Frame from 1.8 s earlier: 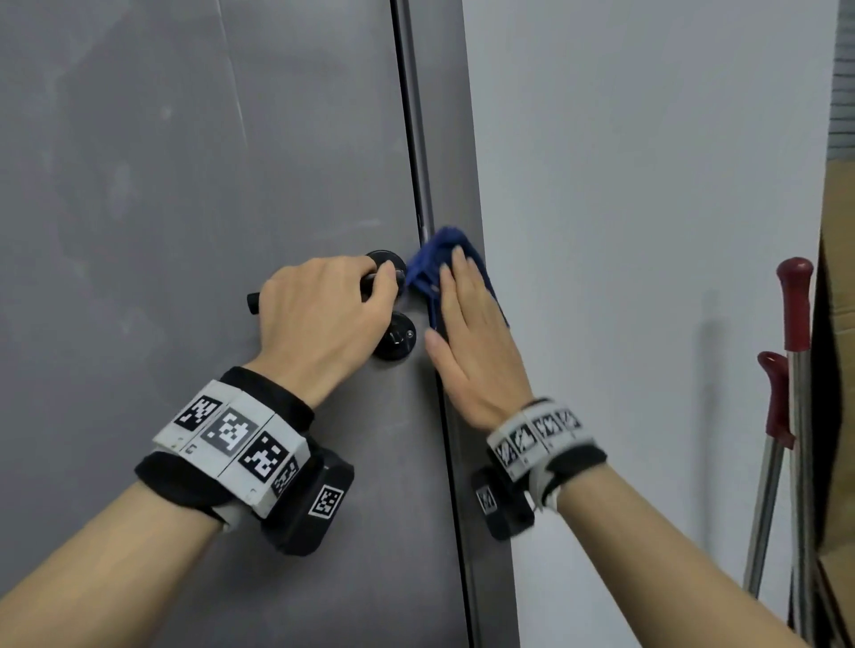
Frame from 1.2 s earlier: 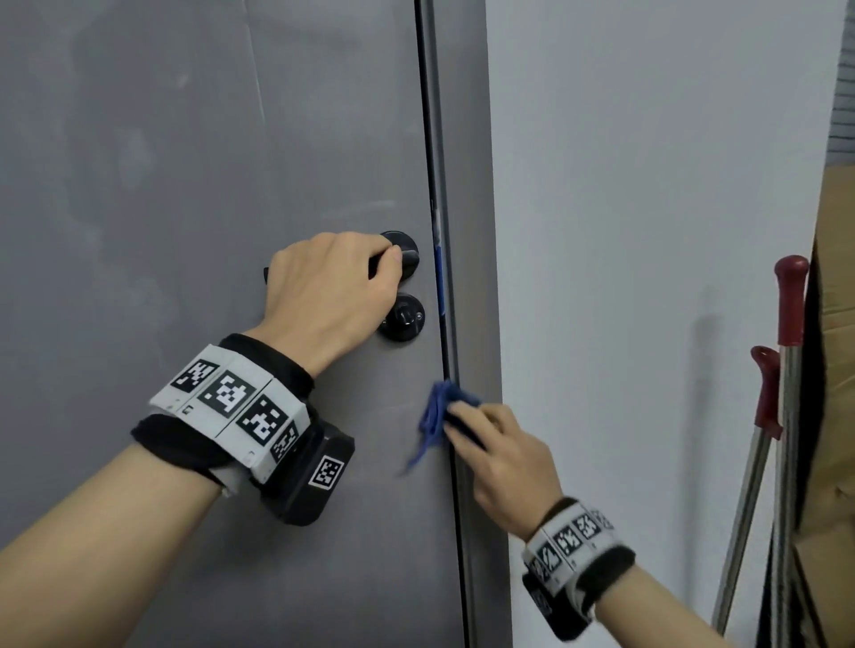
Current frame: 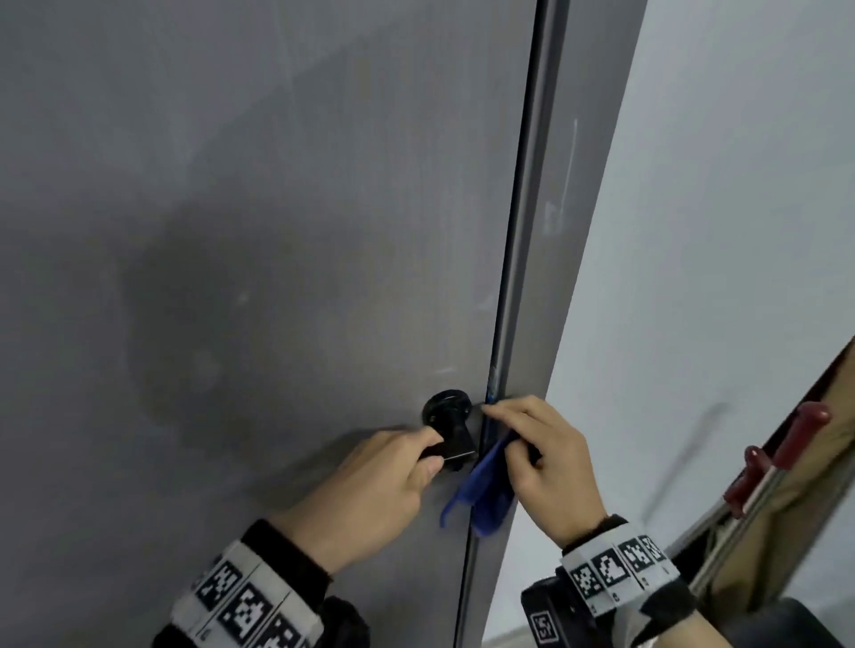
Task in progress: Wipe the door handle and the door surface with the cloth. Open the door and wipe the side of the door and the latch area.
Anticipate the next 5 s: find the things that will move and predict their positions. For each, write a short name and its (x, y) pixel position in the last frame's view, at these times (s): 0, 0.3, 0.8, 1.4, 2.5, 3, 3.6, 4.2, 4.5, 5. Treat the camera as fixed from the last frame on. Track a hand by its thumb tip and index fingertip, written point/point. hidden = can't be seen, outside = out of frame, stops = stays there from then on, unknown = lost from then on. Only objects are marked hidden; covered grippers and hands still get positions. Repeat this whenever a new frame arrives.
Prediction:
blue cloth: (485, 490) (529, 444) (558, 398) outside (587, 128) (591, 474) (619, 529) hidden hidden hidden
gray door with black lever handles: (254, 307) (254, 307) (254, 307) (254, 307) (254, 307) (160, 302) (117, 310) outside outside outside
left hand: (441, 457)/(443, 465) (452, 450)/(454, 467) (469, 449)/(462, 466) (424, 127)/(463, 14) (401, 106)/outside (452, 546)/(435, 446) outside/(452, 536) unknown
right hand: (522, 444)/(482, 413) (546, 420)/(528, 403) (593, 367)/(582, 358) outside (567, 216)/(553, 153) (615, 459)/(596, 445) (643, 506)/(639, 492) unknown

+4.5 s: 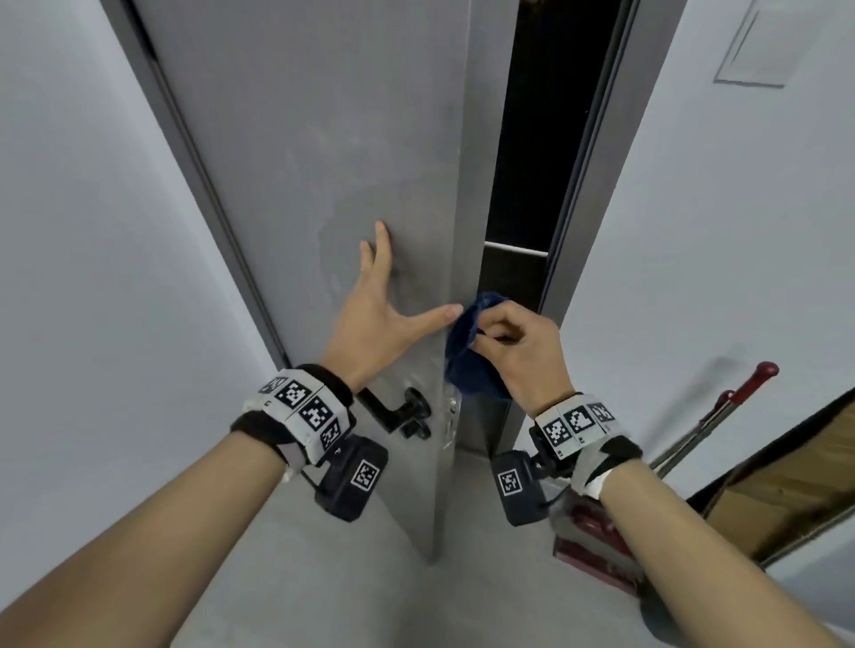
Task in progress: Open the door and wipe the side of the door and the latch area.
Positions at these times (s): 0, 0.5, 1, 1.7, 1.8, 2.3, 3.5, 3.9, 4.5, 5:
blue cloth: (470, 354) (409, 433) (389, 488) (368, 504) (360, 496) (373, 528) (367, 487) (336, 449) (355, 475) (385, 490)
gray door with black lever handles: (341, 200) (318, 289) (319, 337) (318, 365) (320, 371) (321, 384) (319, 349) (314, 332) (316, 333) (302, 341)
left hand: (462, 309)/(376, 223) (347, 358)/(324, 309) (329, 462)/(336, 449) (314, 463)/(320, 447) (313, 464)/(319, 446) (311, 465)/(317, 446) (315, 465)/(323, 453) (319, 464)/(330, 460) (316, 465)/(327, 456) (296, 478)/(304, 464)
right hand: (471, 340)/(473, 328) (418, 408)/(420, 411) (414, 475)/(408, 482) (383, 493)/(386, 500) (377, 487)/(380, 494) (393, 512)/(392, 519) (370, 490)/(376, 497) (341, 431)/(354, 435) (347, 477)/(359, 481) (394, 489)/(402, 489)

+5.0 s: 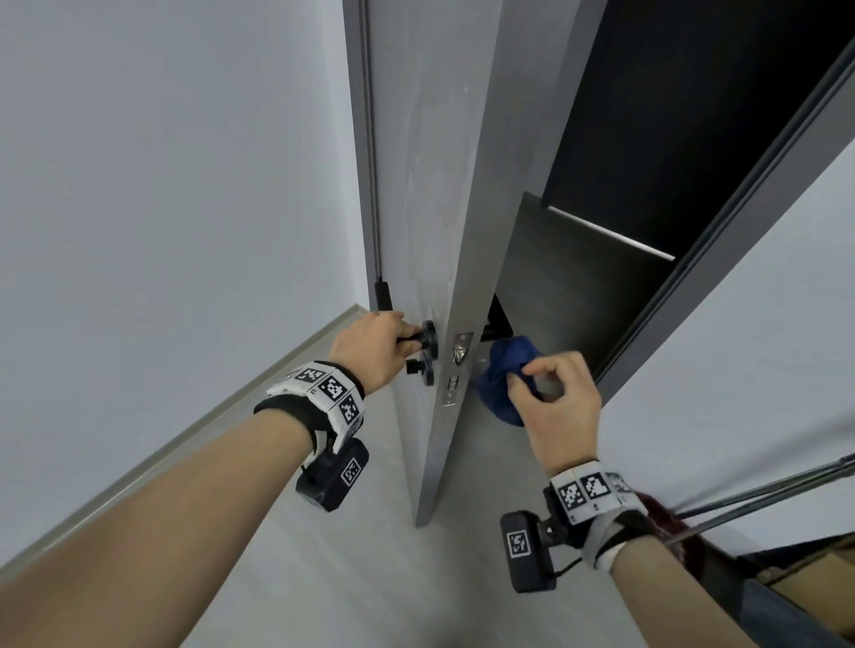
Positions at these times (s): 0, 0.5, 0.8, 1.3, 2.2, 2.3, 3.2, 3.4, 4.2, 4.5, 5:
blue cloth: (505, 374) (426, 397) (382, 387) (328, 305) (267, 249) (253, 263) (144, 321) (151, 322) (100, 290) (34, 243) outside
gray door with black lever handles: (454, 214) (368, 246) (293, 226) (242, 170) (196, 111) (186, 117) (145, 129) (151, 131) (131, 96) (76, 64) (18, 21)
left hand: (418, 340)/(425, 333) (341, 374)/(337, 329) (322, 349)/(307, 312) (255, 349)/(239, 327) (172, 266)/(138, 223) (160, 266)/(127, 225) (95, 272)/(77, 248) (90, 273)/(68, 248) (26, 254)/(5, 225) outside outside
right hand: (513, 378)/(526, 376) (442, 387)/(447, 374) (400, 371)/(396, 364) (348, 276)/(338, 270) (264, 258)/(275, 238) (250, 269)/(258, 248) (136, 322)/(157, 323) (149, 314)/(177, 319) (92, 296)/(111, 284) (32, 243)/(55, 235) outside

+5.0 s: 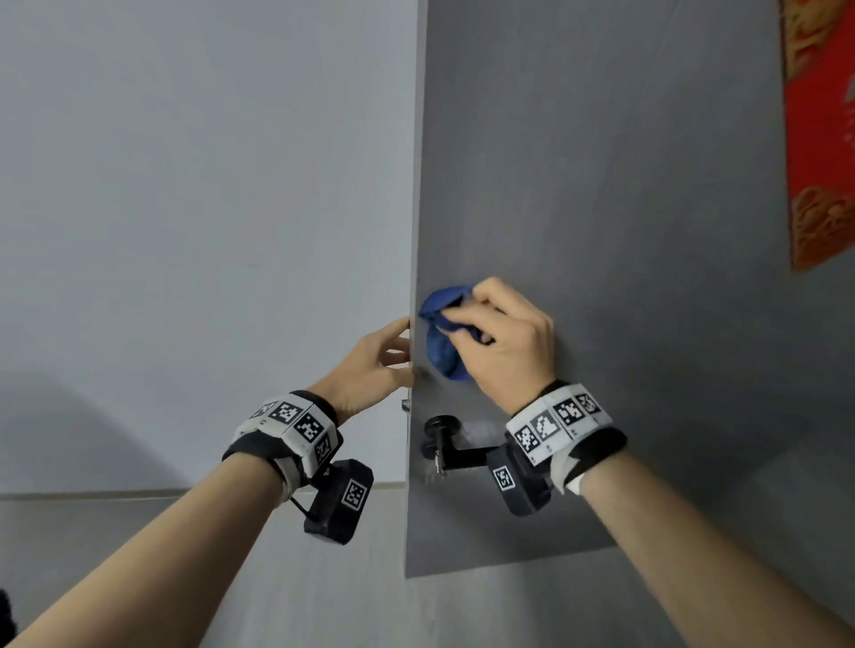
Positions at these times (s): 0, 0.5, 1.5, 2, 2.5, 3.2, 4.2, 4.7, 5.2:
blue cloth: (448, 329) (487, 248) (529, 366) (527, 357) (475, 404) (483, 393) (515, 403) (427, 414) (463, 406)
gray door with black lever handles: (628, 281) (612, 252) (587, 342) (559, 412) (571, 422) (558, 417) (542, 435) (535, 439) (534, 403)
left hand: (409, 380)/(435, 333) (435, 334)/(433, 293) (436, 365)/(420, 330) (459, 395)/(451, 402) (452, 409)/(463, 395) (444, 403)/(454, 390) (443, 404)/(454, 391) (439, 408)/(453, 397) (398, 414)/(420, 397)
right hand: (457, 316)/(453, 316) (495, 229)/(496, 228) (548, 370)/(531, 365) (505, 391)/(514, 357) (468, 440)/(469, 408) (474, 421)/(482, 390) (490, 427)/(506, 402) (431, 439)/(425, 416) (460, 432)/(459, 407)

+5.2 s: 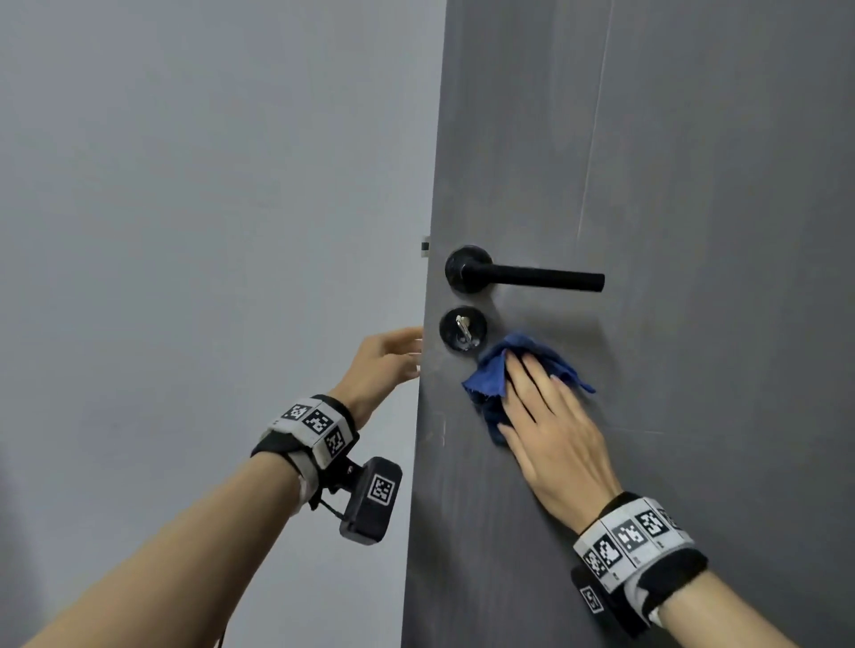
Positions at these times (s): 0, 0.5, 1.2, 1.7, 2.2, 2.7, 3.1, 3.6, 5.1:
blue cloth: (514, 373) (453, 372) (442, 457) (540, 330) (475, 381) (461, 351) (561, 320) (490, 310) (439, 306)
gray door with black lever handles: (639, 321) (617, 319) (641, 318) (650, 325) (650, 309) (647, 277) (677, 276) (677, 261) (664, 242)
left hand: (407, 371)/(445, 340) (397, 325)/(426, 347) (397, 302)/(435, 334) (436, 371)/(443, 340) (434, 373)/(442, 330) (426, 371)/(438, 363) (436, 370)/(442, 349) (437, 370)/(443, 347) (420, 299)/(439, 286)
right hand: (510, 426)/(507, 376) (464, 433)/(447, 372) (490, 499)/(440, 456) (525, 383)/(532, 328) (498, 433)/(463, 393) (497, 396)/(457, 359) (591, 367)/(573, 319) (519, 347)/(489, 303) (475, 297)/(476, 280)

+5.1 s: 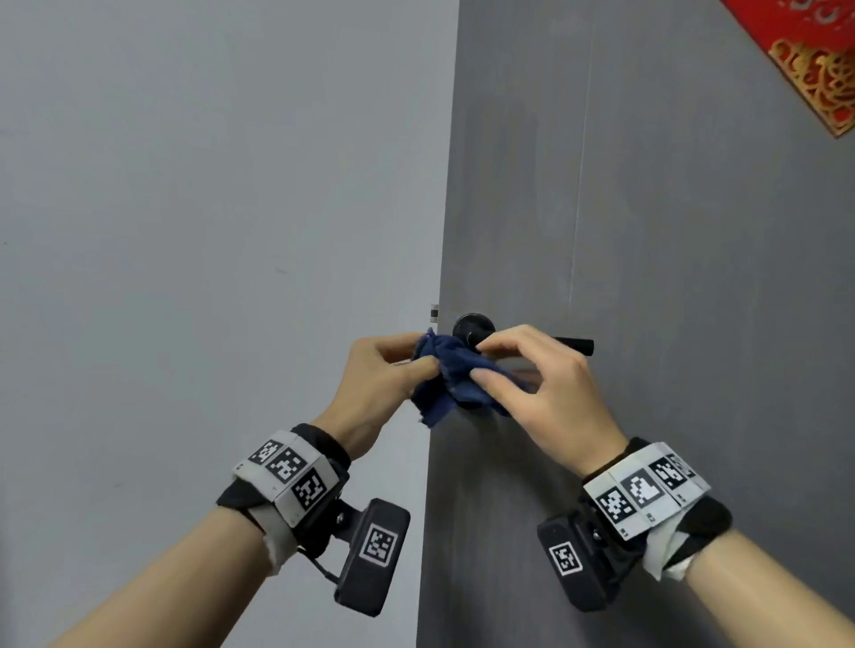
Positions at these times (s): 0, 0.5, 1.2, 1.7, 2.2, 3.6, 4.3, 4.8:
blue cloth: (452, 374) (473, 306) (452, 333) (420, 361) (448, 385) (551, 492) outside outside
gray door with black lever handles: (645, 321) (634, 301) (610, 301) (616, 312) (680, 409) outside outside outside
left hand: (434, 367)/(450, 356) (455, 312)/(474, 297) (437, 327)/(450, 317) (401, 354)/(409, 345) (433, 361)/(441, 348) (530, 462)/(551, 424) outside outside
right hand: (483, 367)/(484, 352) (520, 353)/(507, 342) (513, 346)/(505, 344) (514, 355)/(520, 358) (576, 377)/(603, 397) (743, 409)/(802, 433) outside outside

